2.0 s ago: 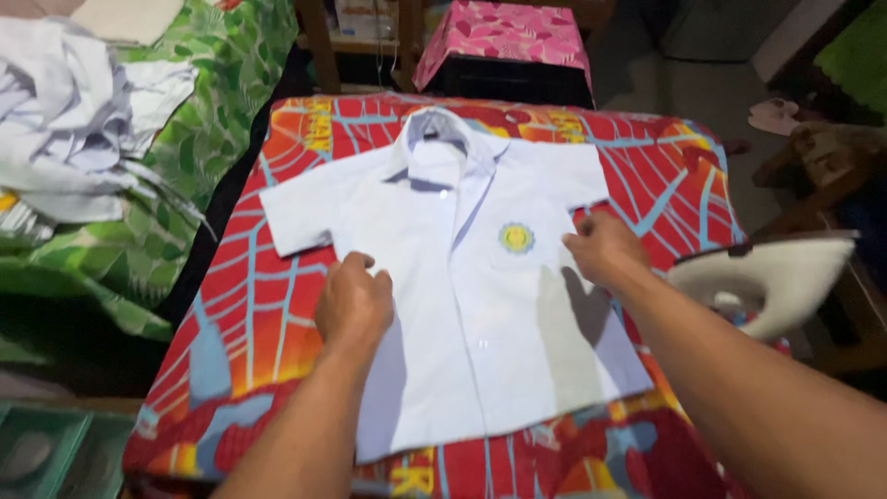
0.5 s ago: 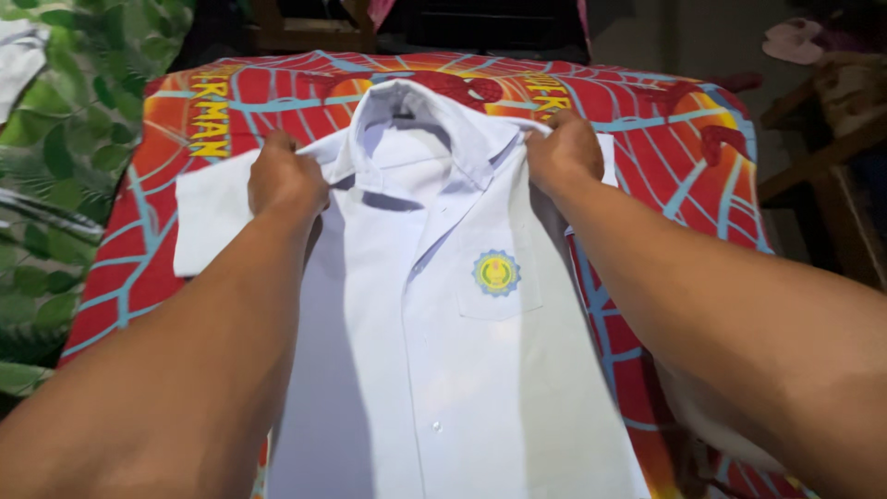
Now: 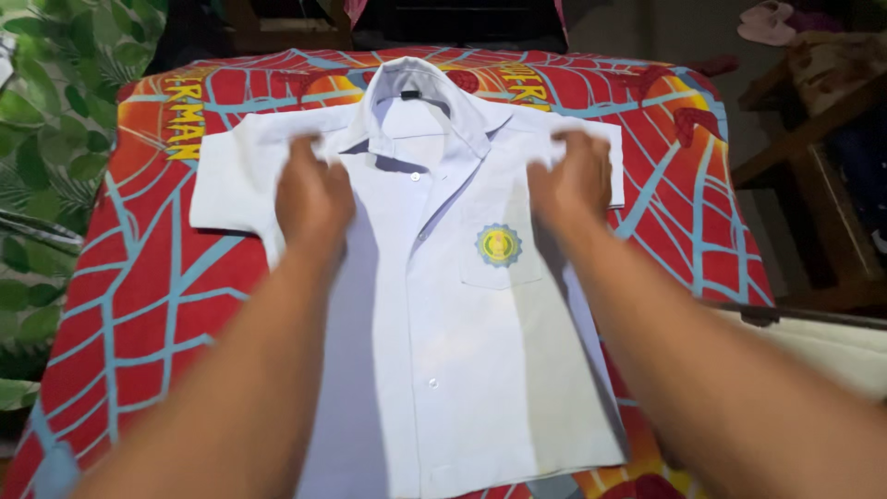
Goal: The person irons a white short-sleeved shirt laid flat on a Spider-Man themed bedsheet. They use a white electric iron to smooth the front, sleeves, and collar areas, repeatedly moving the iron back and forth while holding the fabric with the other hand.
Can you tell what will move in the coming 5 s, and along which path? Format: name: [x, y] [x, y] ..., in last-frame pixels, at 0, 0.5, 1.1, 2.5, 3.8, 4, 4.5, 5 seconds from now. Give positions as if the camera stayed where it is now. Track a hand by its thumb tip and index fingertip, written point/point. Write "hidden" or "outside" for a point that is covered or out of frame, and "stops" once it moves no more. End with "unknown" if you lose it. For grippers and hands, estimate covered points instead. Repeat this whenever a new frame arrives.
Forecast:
white short-sleeved shirt with badge: [419, 263] [419, 263] [430, 276] [429, 295] stops
white electric iron: [818, 353] [818, 353] [818, 353] [818, 353] [653, 394] [552, 436] [525, 293] [498, 370]
left hand: [332, 165]/[317, 141] [330, 406]/[300, 366] [301, 452]/[268, 433] outside/[584, 450] [518, 432]/[516, 386] [467, 433]/[460, 380] [474, 438]/[463, 381] [471, 442]/[458, 382]
right hand: [533, 166]/[557, 135] [545, 401]/[564, 360] [590, 433]/[628, 420] [626, 455]/[638, 434] [682, 406]/[698, 354] [571, 439]/[578, 366] [531, 267]/[543, 214] [507, 350]/[515, 291]

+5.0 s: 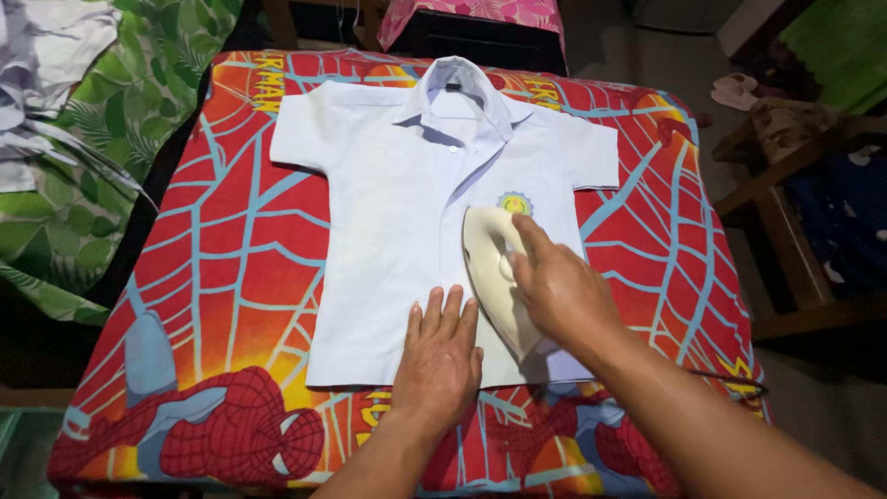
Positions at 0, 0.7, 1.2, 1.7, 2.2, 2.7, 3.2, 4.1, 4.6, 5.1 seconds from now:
white electric iron: [504, 281] [504, 246] [524, 319] [550, 322] [570, 331] [575, 262] [575, 304] [582, 271] [520, 330] [500, 282]
left hand: [476, 349]/[468, 300] [479, 356]/[471, 305] [530, 323]/[522, 290] [555, 328]/[552, 301] [578, 336]/[575, 304] [527, 313]/[526, 266] [531, 323]/[529, 269] [531, 331]/[529, 272] [470, 344]/[461, 293] [464, 353]/[449, 298]
right hand: [515, 257]/[523, 218] [517, 227]/[532, 203] [536, 306]/[553, 272] [561, 298]/[573, 270] [585, 314]/[605, 284] [585, 229]/[605, 192] [588, 280]/[607, 240] [593, 237]/[614, 203] [533, 309]/[543, 261] [501, 252]/[510, 211]

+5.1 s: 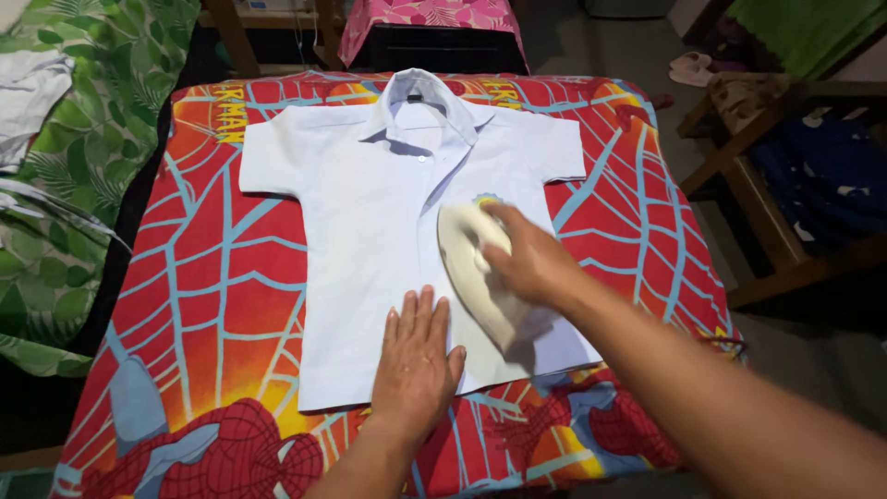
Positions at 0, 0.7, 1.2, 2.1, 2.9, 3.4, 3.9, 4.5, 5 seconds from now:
white electric iron: [488, 277] [471, 271] [452, 253] [481, 248] [501, 311] [510, 282] [550, 329] [584, 376] [508, 379]
left hand: [461, 351]/[440, 299] [463, 351]/[434, 301] [464, 352]/[435, 303] [458, 353]/[430, 304] [457, 354]/[429, 301] [459, 361]/[434, 305] [460, 359]/[439, 301] [453, 358]/[434, 307] [394, 366]/[373, 328]
right hand: [485, 248]/[490, 208] [468, 257]/[460, 212] [451, 231]/[444, 195] [478, 218]/[486, 179] [506, 289]/[516, 244] [514, 251]/[526, 211] [557, 299]/[583, 258] [603, 370]/[574, 312] [524, 377]/[478, 335]

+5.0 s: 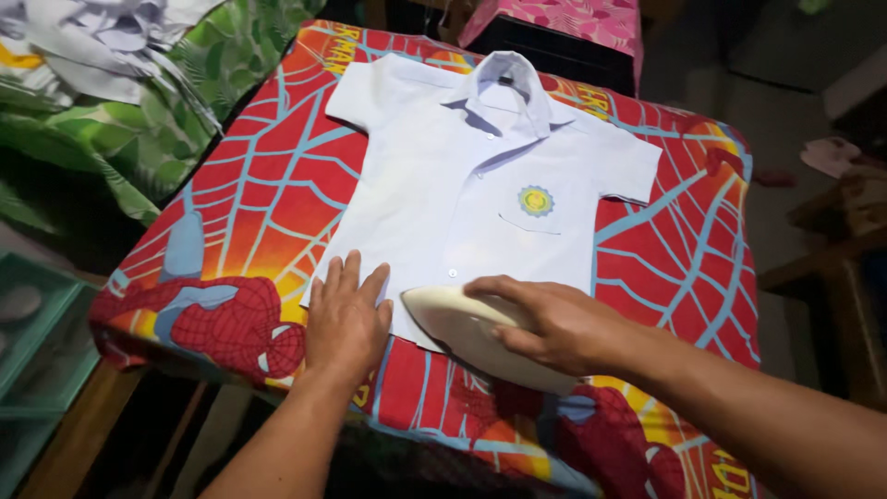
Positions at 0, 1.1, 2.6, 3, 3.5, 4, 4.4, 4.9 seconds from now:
white electric iron: [482, 335] [429, 345] [317, 310] [332, 254] [342, 271] [360, 178] [342, 228] [343, 224]
left hand: [389, 303]/[382, 264] [312, 309]/[288, 282] [285, 298]/[276, 255] [299, 308]/[298, 266] [312, 280]/[321, 243] [306, 290]/[319, 245] [311, 293]/[316, 244] [309, 297]/[316, 244]
right hand: [498, 337]/[469, 289] [442, 346]/[410, 296] [311, 303]/[315, 255] [319, 219]/[342, 187] [335, 237]/[363, 203] [351, 140]/[372, 116] [335, 197]/[356, 168] [336, 195]/[355, 162]

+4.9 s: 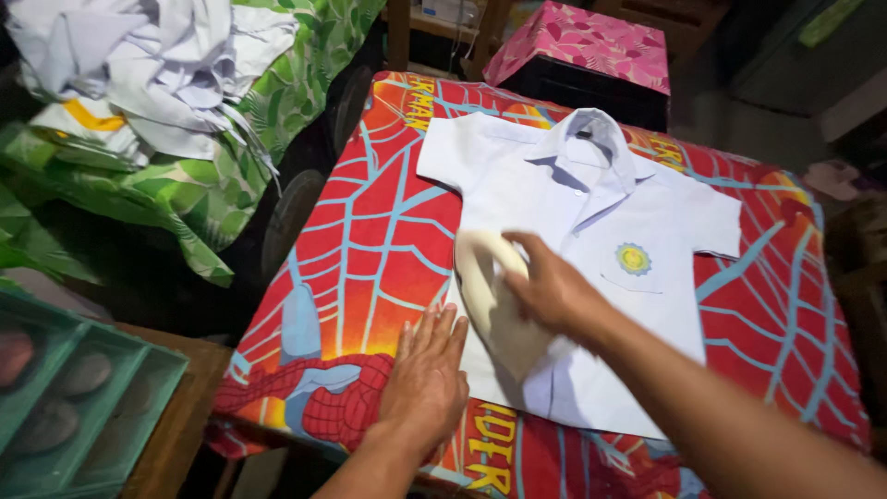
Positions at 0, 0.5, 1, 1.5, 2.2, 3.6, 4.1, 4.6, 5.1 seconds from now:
white electric iron: [502, 302] [504, 266] [508, 289] [509, 265] [518, 233] [534, 214] [516, 272] [521, 243] [492, 274]
left hand: [459, 373]/[458, 316] [461, 377]/[458, 320] [461, 376]/[456, 318] [466, 315]/[465, 275] [465, 308]/[462, 262] [465, 315]/[464, 262] [466, 313]/[465, 261] [465, 316]/[464, 264] [447, 325]/[450, 276]
right hand: [502, 276]/[506, 237] [502, 230]/[513, 201] [509, 252]/[526, 220] [511, 231]/[518, 203] [525, 198]/[542, 174] [541, 179]/[560, 158] [528, 251]/[547, 231] [531, 212]/[549, 186] [502, 244]/[516, 215]

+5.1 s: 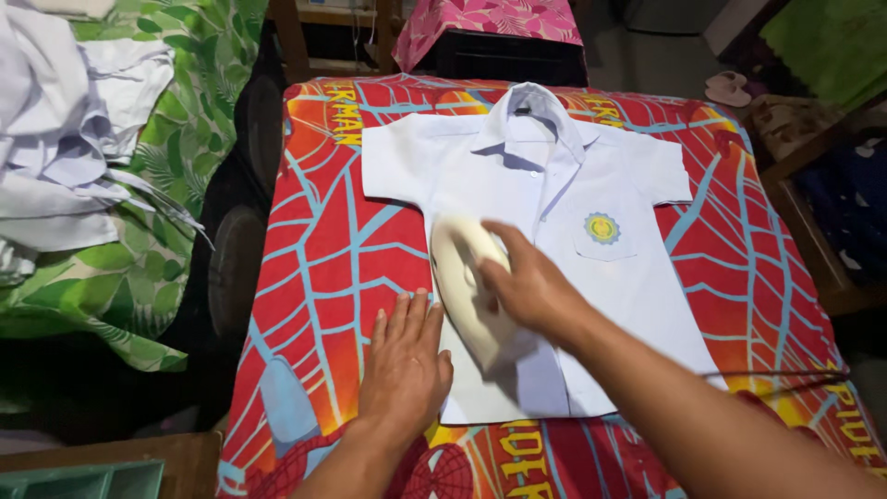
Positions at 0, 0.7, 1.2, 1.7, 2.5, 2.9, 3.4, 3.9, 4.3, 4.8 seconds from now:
white electric iron: [478, 294] [477, 314] [497, 362] [495, 369] [507, 428] [470, 384] [498, 374] [520, 391] [517, 324] [512, 273]
left hand: [444, 354]/[433, 301] [441, 358]/[430, 308] [439, 360]/[431, 316] [437, 368]/[426, 319] [434, 385]/[409, 318] [426, 393]/[402, 318] [426, 392]/[401, 323] [464, 384]/[461, 331] [463, 388]/[458, 334] [475, 367]/[466, 323]
right hand: [482, 263]/[485, 225] [482, 289]/[480, 251] [509, 340]/[502, 294] [504, 347]/[501, 297] [510, 413]/[511, 357] [469, 364]/[469, 314] [501, 347]/[512, 302] [527, 364]/[541, 321] [520, 289]/[531, 253] [514, 240]/[523, 208]

